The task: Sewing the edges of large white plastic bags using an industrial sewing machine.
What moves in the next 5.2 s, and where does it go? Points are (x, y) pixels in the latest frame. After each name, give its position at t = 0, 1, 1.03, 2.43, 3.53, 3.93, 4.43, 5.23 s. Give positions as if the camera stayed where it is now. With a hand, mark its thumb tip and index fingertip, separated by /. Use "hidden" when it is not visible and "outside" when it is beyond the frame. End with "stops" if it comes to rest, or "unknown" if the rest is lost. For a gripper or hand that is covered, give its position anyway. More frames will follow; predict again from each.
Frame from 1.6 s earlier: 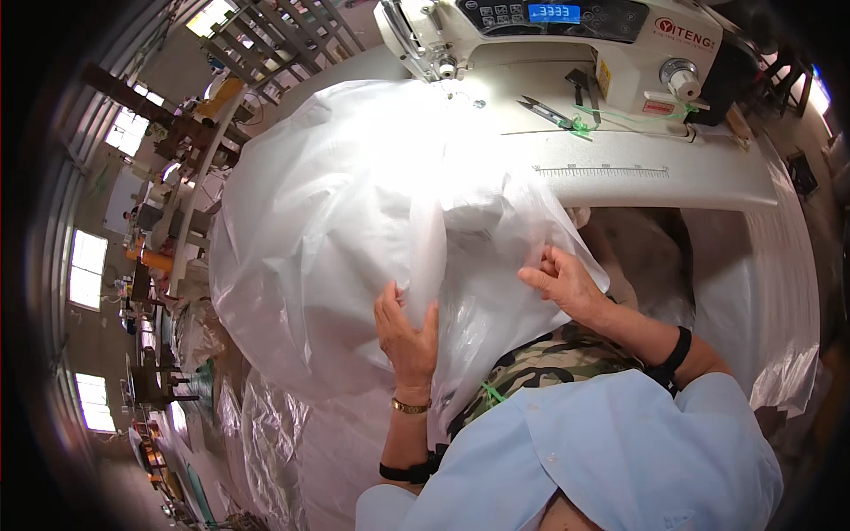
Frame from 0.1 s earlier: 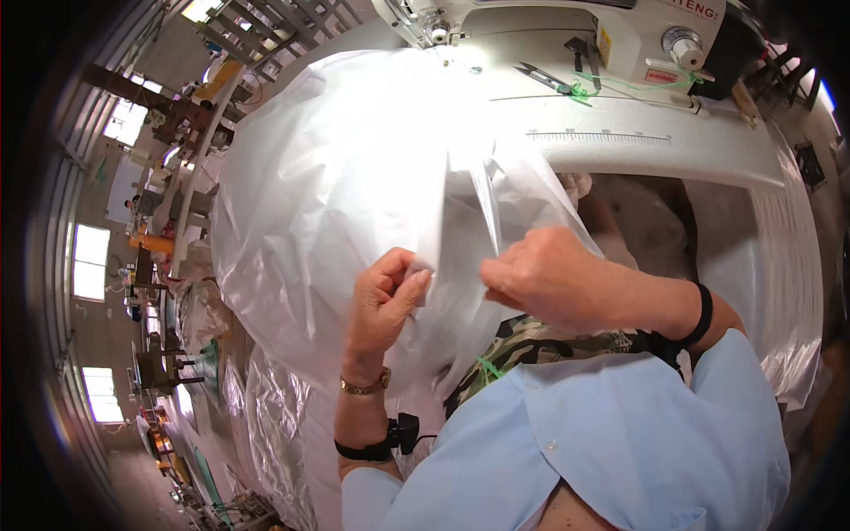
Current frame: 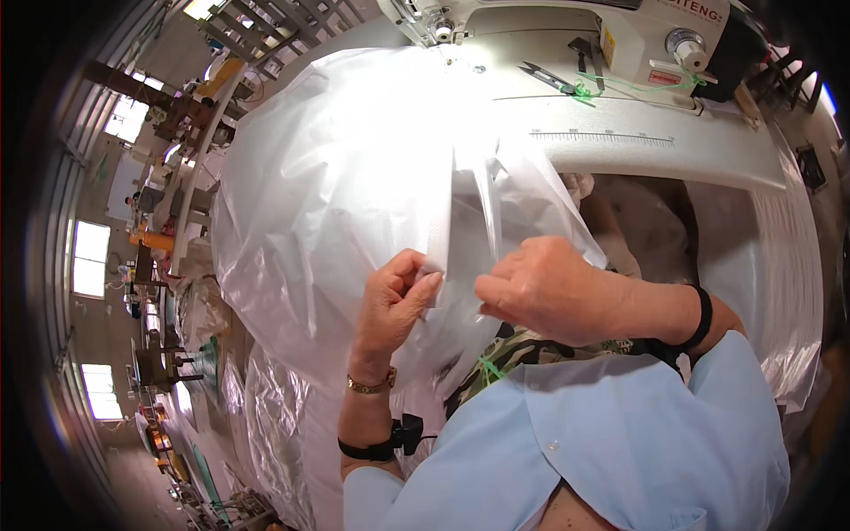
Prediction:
large white plastic bag: (365, 219) (362, 225) (361, 226) (365, 203) (345, 206) (361, 203) (347, 206) (349, 208)
left hand: (433, 271)/(435, 275) (451, 271)/(444, 266) (453, 271)/(444, 267) (452, 275)/(458, 281) (410, 244)/(418, 243) (480, 243)/(485, 244) (444, 263)/(446, 263) (455, 255)/(460, 264)
right hand: (495, 309)/(511, 294) (477, 288)/(491, 293) (478, 285)/(493, 291) (461, 312)/(460, 306) (550, 215)/(548, 197) (559, 217)/(567, 230) (516, 261)/(534, 260) (468, 303)/(480, 298)

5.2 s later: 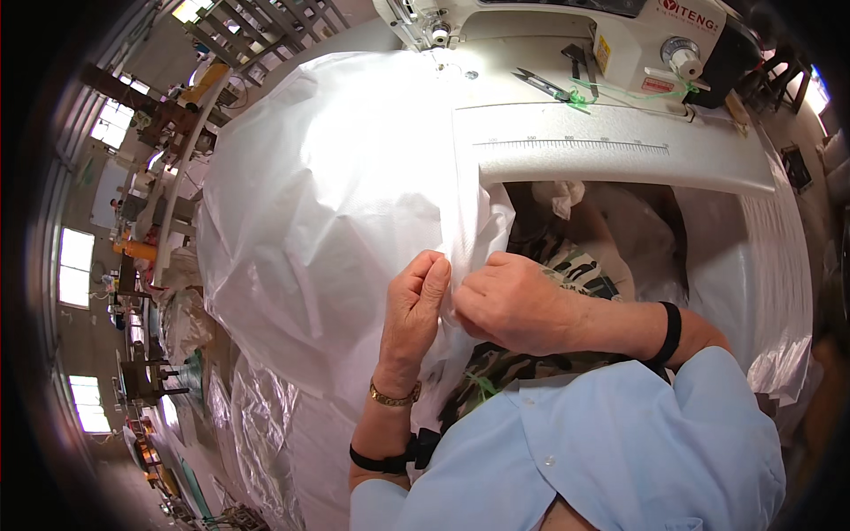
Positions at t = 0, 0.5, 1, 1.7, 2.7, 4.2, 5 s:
large white plastic bag: (339, 219) (329, 203) (263, 224) (322, 251) (326, 258) (328, 222) (317, 213)
left hand: (450, 266)/(455, 276) (383, 265)/(384, 264) (370, 273)/(377, 267) (420, 293)/(421, 281) (405, 269)/(400, 254) (458, 240)/(446, 250) (443, 101)/(436, 106)
right hand: (464, 316)/(477, 310) (438, 274)/(435, 236) (330, 310)/(318, 305) (433, 187)/(431, 178) (442, 180)/(438, 168) (446, 139)/(451, 98) (453, 116)/(443, 95)

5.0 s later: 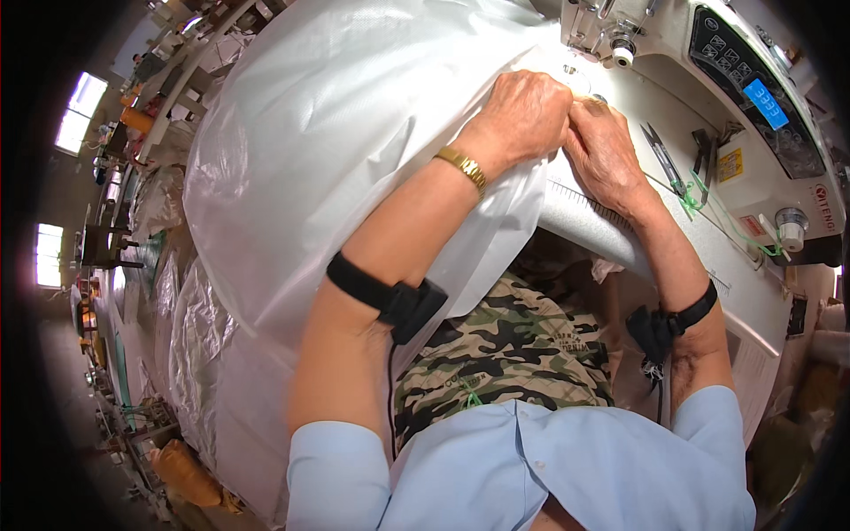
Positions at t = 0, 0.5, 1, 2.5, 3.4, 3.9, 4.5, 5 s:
large white plastic bag: (352, 166) (352, 189) (375, 155) (373, 220) (380, 233) (421, 224) (416, 258) (444, 329)
left hand: (560, 113)/(548, 112) (434, 160)/(427, 133) (429, 141)/(429, 122) (182, 166)/(199, 143) (190, 161)/(205, 143) (417, 315)/(407, 299) (320, 343)/(326, 328) (328, 362)/(313, 361)
right hand: (561, 133)/(559, 102) (570, 122)/(570, 108) (457, 265)/(471, 276) (415, 263)/(414, 221) (402, 271)/(390, 305) (369, 399)/(404, 400) (506, 306)/(507, 293) (485, 417)/(487, 413)

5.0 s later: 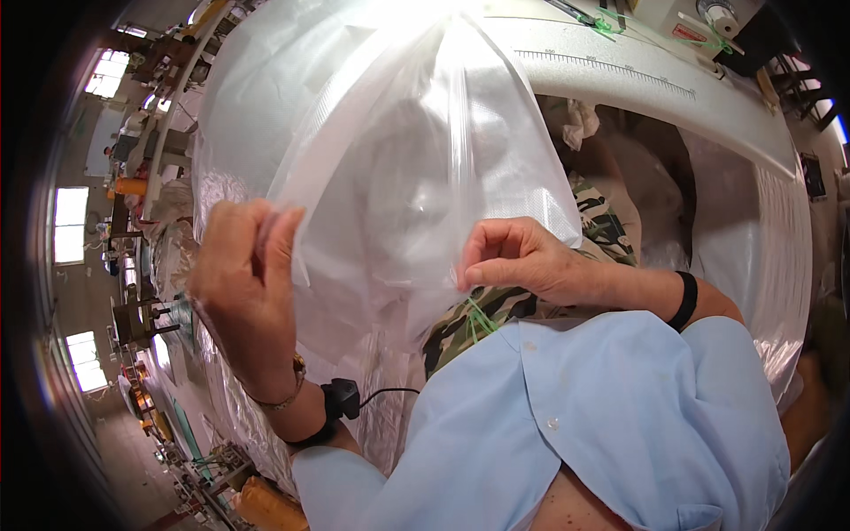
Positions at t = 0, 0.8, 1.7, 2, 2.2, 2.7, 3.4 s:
large white plastic bag: (372, 166) (359, 198) (371, 194) (360, 198) (349, 207) (335, 203) (281, 81)
left hand: (273, 212)/(262, 215) (446, 290)/(447, 291) (431, 276)/(437, 281) (435, 281)/(440, 280) (443, 279)/(446, 279) (440, 288)/(447, 288) (252, 217)/(264, 206)
right hand: (468, 278)/(471, 276) (462, 319)/(464, 314) (543, 290)/(539, 275) (543, 295)/(551, 289) (496, 350)/(507, 345) (459, 360)/(463, 351) (269, 193)/(259, 164)

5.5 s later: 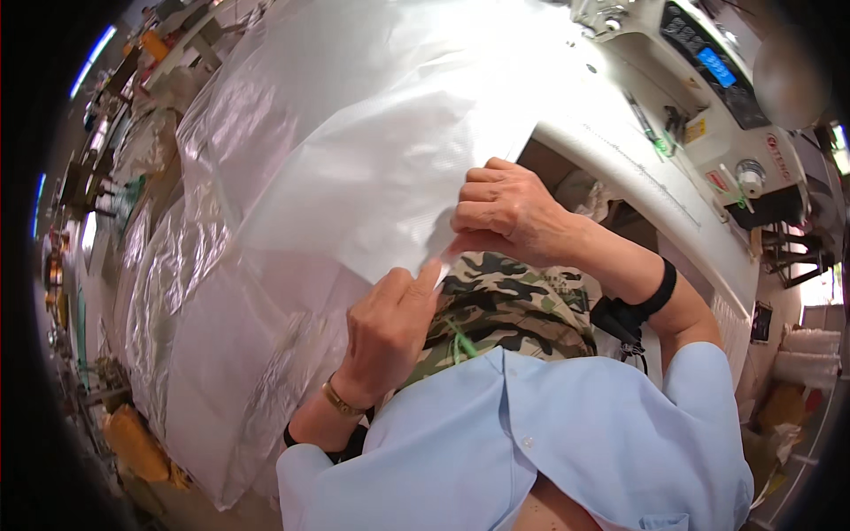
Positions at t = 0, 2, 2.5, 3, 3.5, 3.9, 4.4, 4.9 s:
large white plastic bag: (352, 166) (413, 64) (401, 57) (396, 50) (379, 57) (367, 58) (408, 42) (389, 46)
left hand: (427, 295)/(432, 266) (466, 234)/(453, 236) (490, 177)/(482, 177) (525, 117)/(517, 118) (547, 72)/(542, 72) (545, 69)/(539, 71) (541, 80)/(539, 79) (539, 63)/(535, 62)
right hand: (456, 246)/(470, 228) (541, 77)/(561, 65) (537, 79)/(558, 66) (539, 83)/(557, 65) (558, 80)/(557, 71) (545, 94)/(552, 90) (571, 84)/(571, 87) (559, 72)/(556, 69)

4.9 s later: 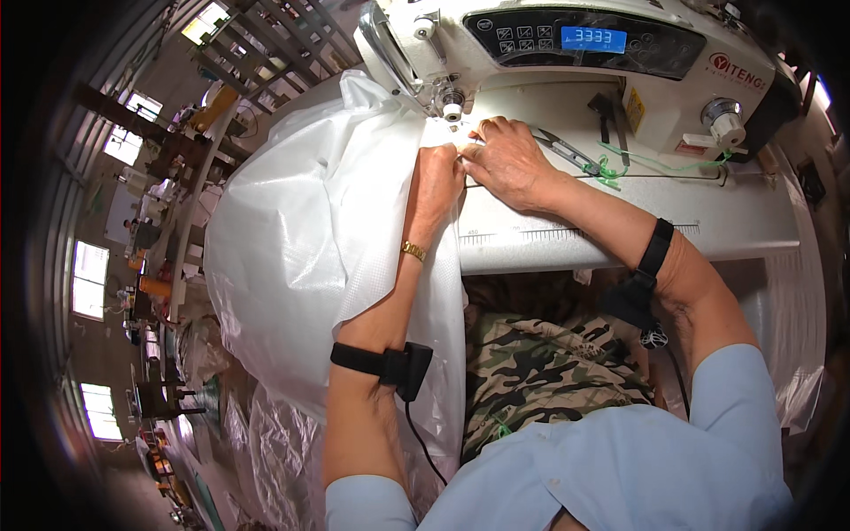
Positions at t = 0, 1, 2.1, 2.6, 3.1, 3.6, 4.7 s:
large white plastic bag: (325, 252) (327, 247) (332, 247) (332, 244) (329, 249) (326, 246) (343, 291)
left hand: (454, 162)/(449, 164) (450, 159)/(449, 155) (444, 165)/(443, 165) (450, 157)/(447, 158) (446, 168)/(445, 170) (446, 168)/(445, 173) (420, 373)/(393, 357)
right hand: (473, 163)/(472, 154) (475, 162)/(473, 157) (472, 167)/(467, 158) (472, 118)/(474, 108) (474, 112)/(471, 106) (466, 117)/(471, 113) (473, 340)/(450, 322)

